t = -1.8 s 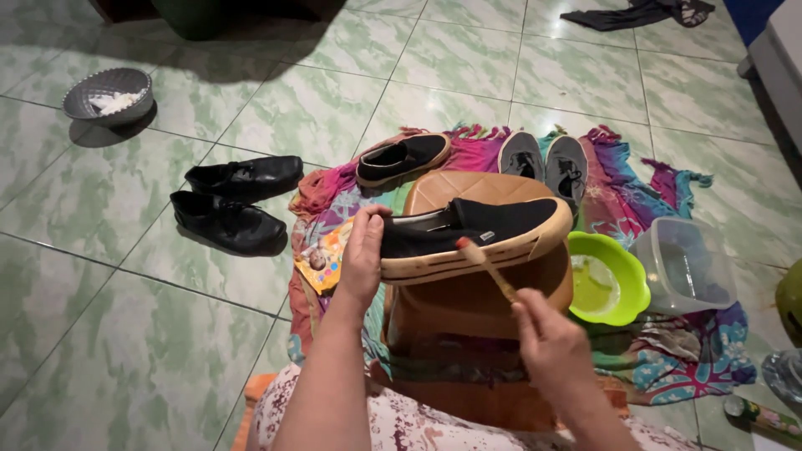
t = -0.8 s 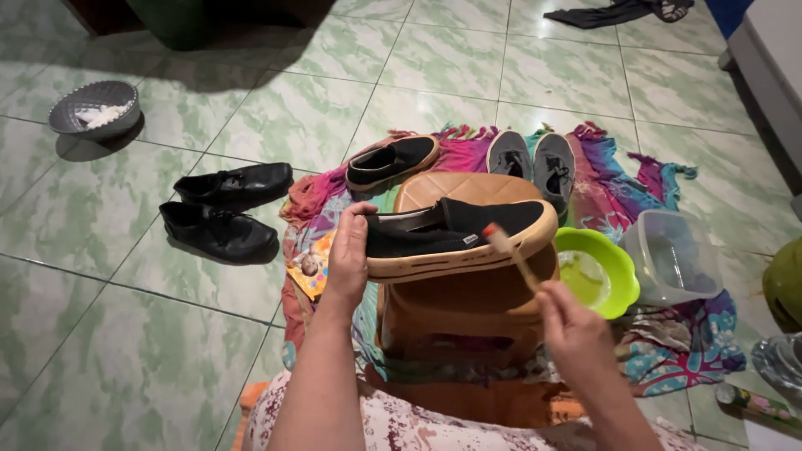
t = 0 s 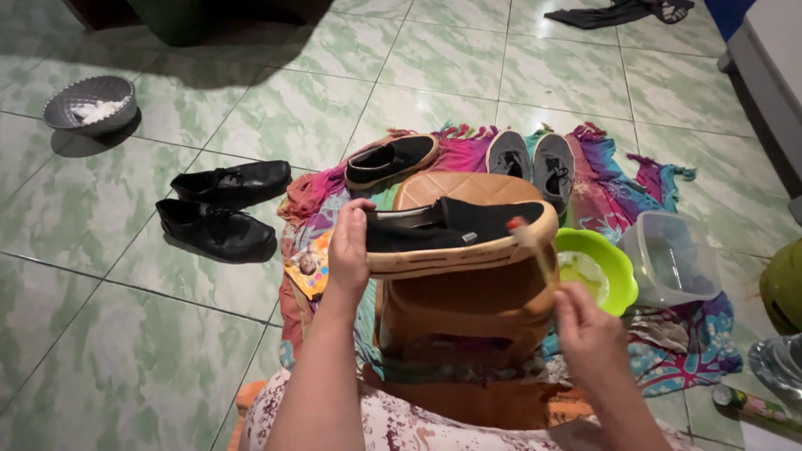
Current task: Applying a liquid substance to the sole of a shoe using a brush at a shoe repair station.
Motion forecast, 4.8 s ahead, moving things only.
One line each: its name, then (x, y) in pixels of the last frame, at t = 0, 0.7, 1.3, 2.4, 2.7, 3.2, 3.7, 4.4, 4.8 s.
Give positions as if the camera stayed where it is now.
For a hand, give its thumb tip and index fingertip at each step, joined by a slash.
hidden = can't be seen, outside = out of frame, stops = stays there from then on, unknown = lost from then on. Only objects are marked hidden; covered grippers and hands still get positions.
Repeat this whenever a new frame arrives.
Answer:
wooden toothbrush with red tip: (541, 258) (571, 234) (545, 248) (493, 259) (517, 251) (463, 275) (437, 290) (479, 267) (473, 273)
left hand: (357, 212)/(373, 209) (353, 203)/(371, 202) (355, 210)/(375, 209) (363, 217)/(381, 237) (365, 219)/(381, 235) stops
right hand: (559, 299)/(550, 304) (581, 262)/(575, 260) (561, 289)/(557, 278) (513, 297)/(509, 287) (538, 284)/(530, 283) (489, 309)/(493, 287) (463, 323)/(467, 301) (504, 304)/(503, 285) (494, 310)/(487, 295)

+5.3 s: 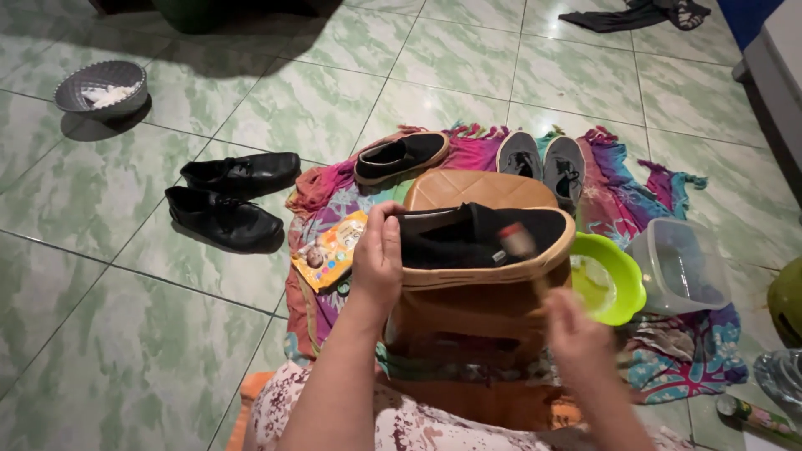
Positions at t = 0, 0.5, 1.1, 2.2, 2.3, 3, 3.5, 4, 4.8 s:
black slip-on shoe with tan sole: (479, 246) (477, 251) (480, 257) (456, 263) (455, 265) (466, 270) (458, 272) (454, 264) (456, 262)
wooden toothbrush with red tip: (533, 266) (593, 281) (596, 298) (524, 245) (480, 268) (566, 260) (583, 250) (579, 246) (514, 261)
left hand: (392, 220)/(404, 211) (385, 223)/(398, 214) (534, 222)/(505, 249) (503, 283)/(492, 261) (491, 292)/(473, 258) (490, 302)/(484, 279) (515, 293)/(495, 278) (470, 271)/(470, 286) (427, 256)/(488, 237)
right hand: (550, 306)/(540, 308) (603, 308)/(604, 317) (609, 314)/(609, 311) (538, 285)/(532, 273) (505, 307)/(500, 291) (588, 297)/(584, 285) (593, 283)/(593, 273) (593, 284)/(590, 271) (532, 303)/(527, 287)

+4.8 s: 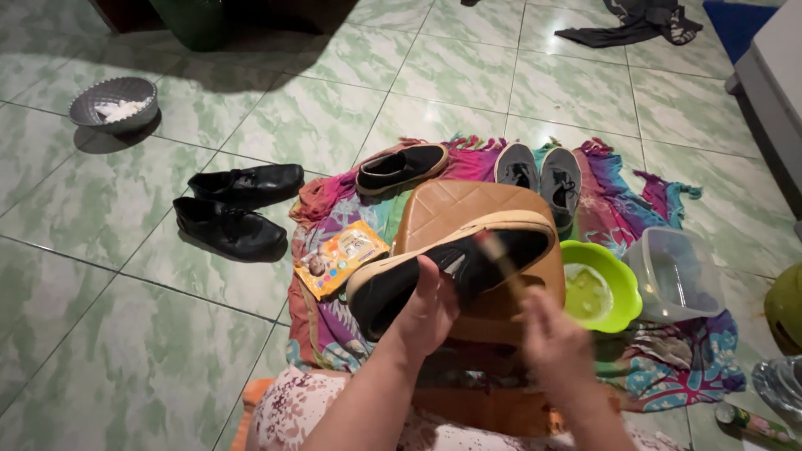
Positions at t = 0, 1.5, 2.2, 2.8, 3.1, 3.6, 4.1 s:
wooden toothbrush with red tip: (508, 267) (501, 271) (511, 263) (546, 250) (484, 282) (508, 279) (560, 266)
left hand: (420, 261)/(482, 243) (419, 199)/(485, 214) (426, 229)/(483, 234) (444, 228)/(469, 223) (422, 206)/(420, 234) (423, 202)/(422, 228) (419, 214)/(468, 219)
right hand: (526, 308)/(521, 293) (519, 312)/(517, 297) (530, 301)/(525, 290) (562, 285)/(560, 279) (504, 319)/(504, 306) (536, 317)/(527, 311) (578, 308)/(569, 311)

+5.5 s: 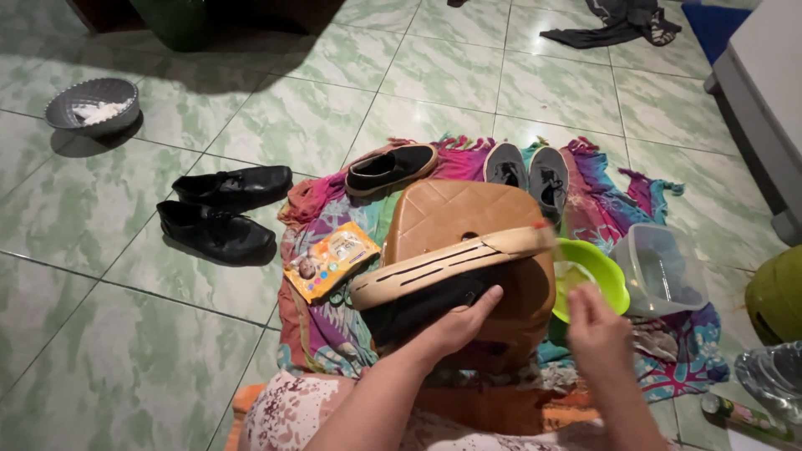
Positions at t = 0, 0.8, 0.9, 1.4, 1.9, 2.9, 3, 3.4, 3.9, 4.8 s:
black slip-on shoe with tan sole: (446, 276) (440, 262) (440, 263) (433, 260) (426, 262) (426, 283) (421, 279) (423, 282) (422, 273) (441, 274)
wooden toothbrush with red tip: (560, 258) (569, 251) (545, 258) (568, 253) (537, 263) (507, 287) (490, 302) (543, 265) (537, 251) (464, 300)
left hand: (500, 287)/(492, 300) (476, 270)/(482, 286) (477, 271)/(458, 303) (445, 259)/(455, 256) (436, 255)/(447, 255) (411, 246)/(438, 246) (403, 244)/(426, 245) (404, 248)/(430, 253) (393, 238)/(428, 239) (386, 258)/(473, 246)
right hand: (572, 298)/(564, 314) (575, 292)/(567, 297) (556, 295)/(549, 295) (575, 289)/(565, 299) (552, 297)/(543, 296) (529, 317)/(521, 312) (515, 324)/(515, 307) (555, 292)/(545, 289) (554, 281)/(545, 275) (486, 331)/(484, 316)

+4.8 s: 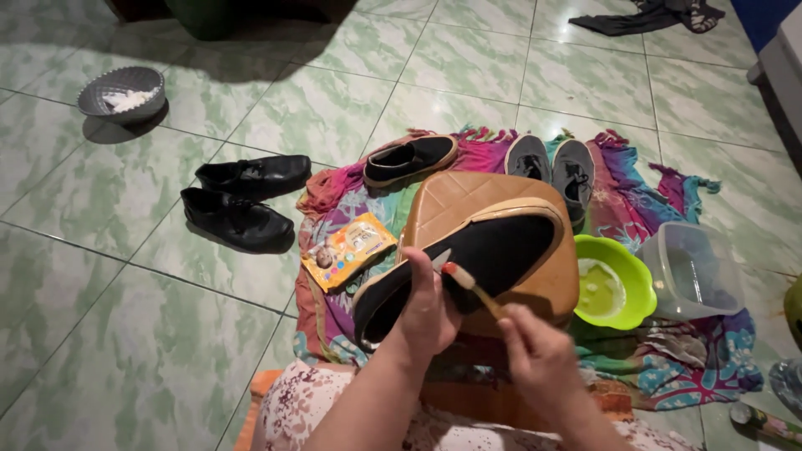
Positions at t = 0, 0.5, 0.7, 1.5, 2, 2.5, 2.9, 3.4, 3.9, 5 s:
black slip-on shoe with tan sole: (459, 267) (448, 272) (450, 274) (449, 257) (432, 238) (453, 263) (451, 265) (447, 266) (457, 272) (476, 302)
wooden toothbrush with red tip: (481, 294) (496, 280) (583, 244) (458, 310) (477, 289) (489, 286) (610, 276) (624, 319) (507, 285) (503, 314)
left hand: (403, 249)/(492, 240) (456, 286)/(494, 242) (460, 283)/(485, 239) (394, 214)/(476, 226) (362, 203)/(441, 195) (426, 234)/(499, 222) (424, 241)/(487, 223) (498, 296)/(484, 252) (522, 323)/(520, 326) (537, 328)/(522, 278)
right hand: (502, 326)/(501, 311) (519, 319)/(515, 312) (587, 287)/(584, 287) (480, 340)/(483, 318) (496, 322)/(495, 316) (504, 320)/(504, 322) (636, 306)/(629, 305) (644, 337)/(635, 325) (531, 331)/(527, 297) (555, 376)/(535, 327)

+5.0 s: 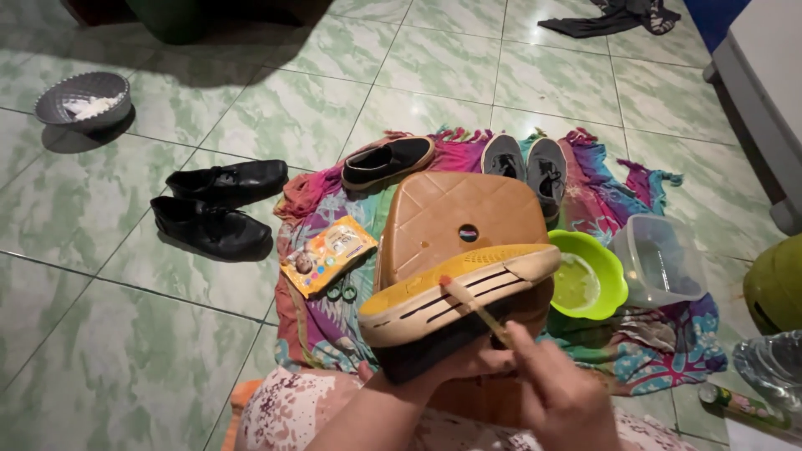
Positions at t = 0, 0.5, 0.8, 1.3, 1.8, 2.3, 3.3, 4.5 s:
black slip-on shoe with tan sole: (454, 304) (435, 275) (430, 273) (429, 266) (449, 285) (440, 267) (436, 269) (458, 259)
wooden toothbrush with red tip: (481, 314) (514, 275) (560, 251) (518, 283) (544, 232) (498, 280) (505, 276) (525, 262)
left hand: (513, 328)/(498, 279) (509, 322)/(512, 290) (506, 316)/(499, 304) (410, 248)/(433, 228) (433, 242)/(466, 255) (454, 206)/(465, 220) (396, 277)/(379, 234) (425, 272)/(413, 248)
right hand: (533, 373)/(512, 326) (539, 315)/(535, 286) (565, 296)/(569, 277) (538, 326)/(538, 299) (556, 290)/(564, 269) (518, 323)/(513, 296) (537, 334)/(523, 296) (538, 309)/(536, 280)

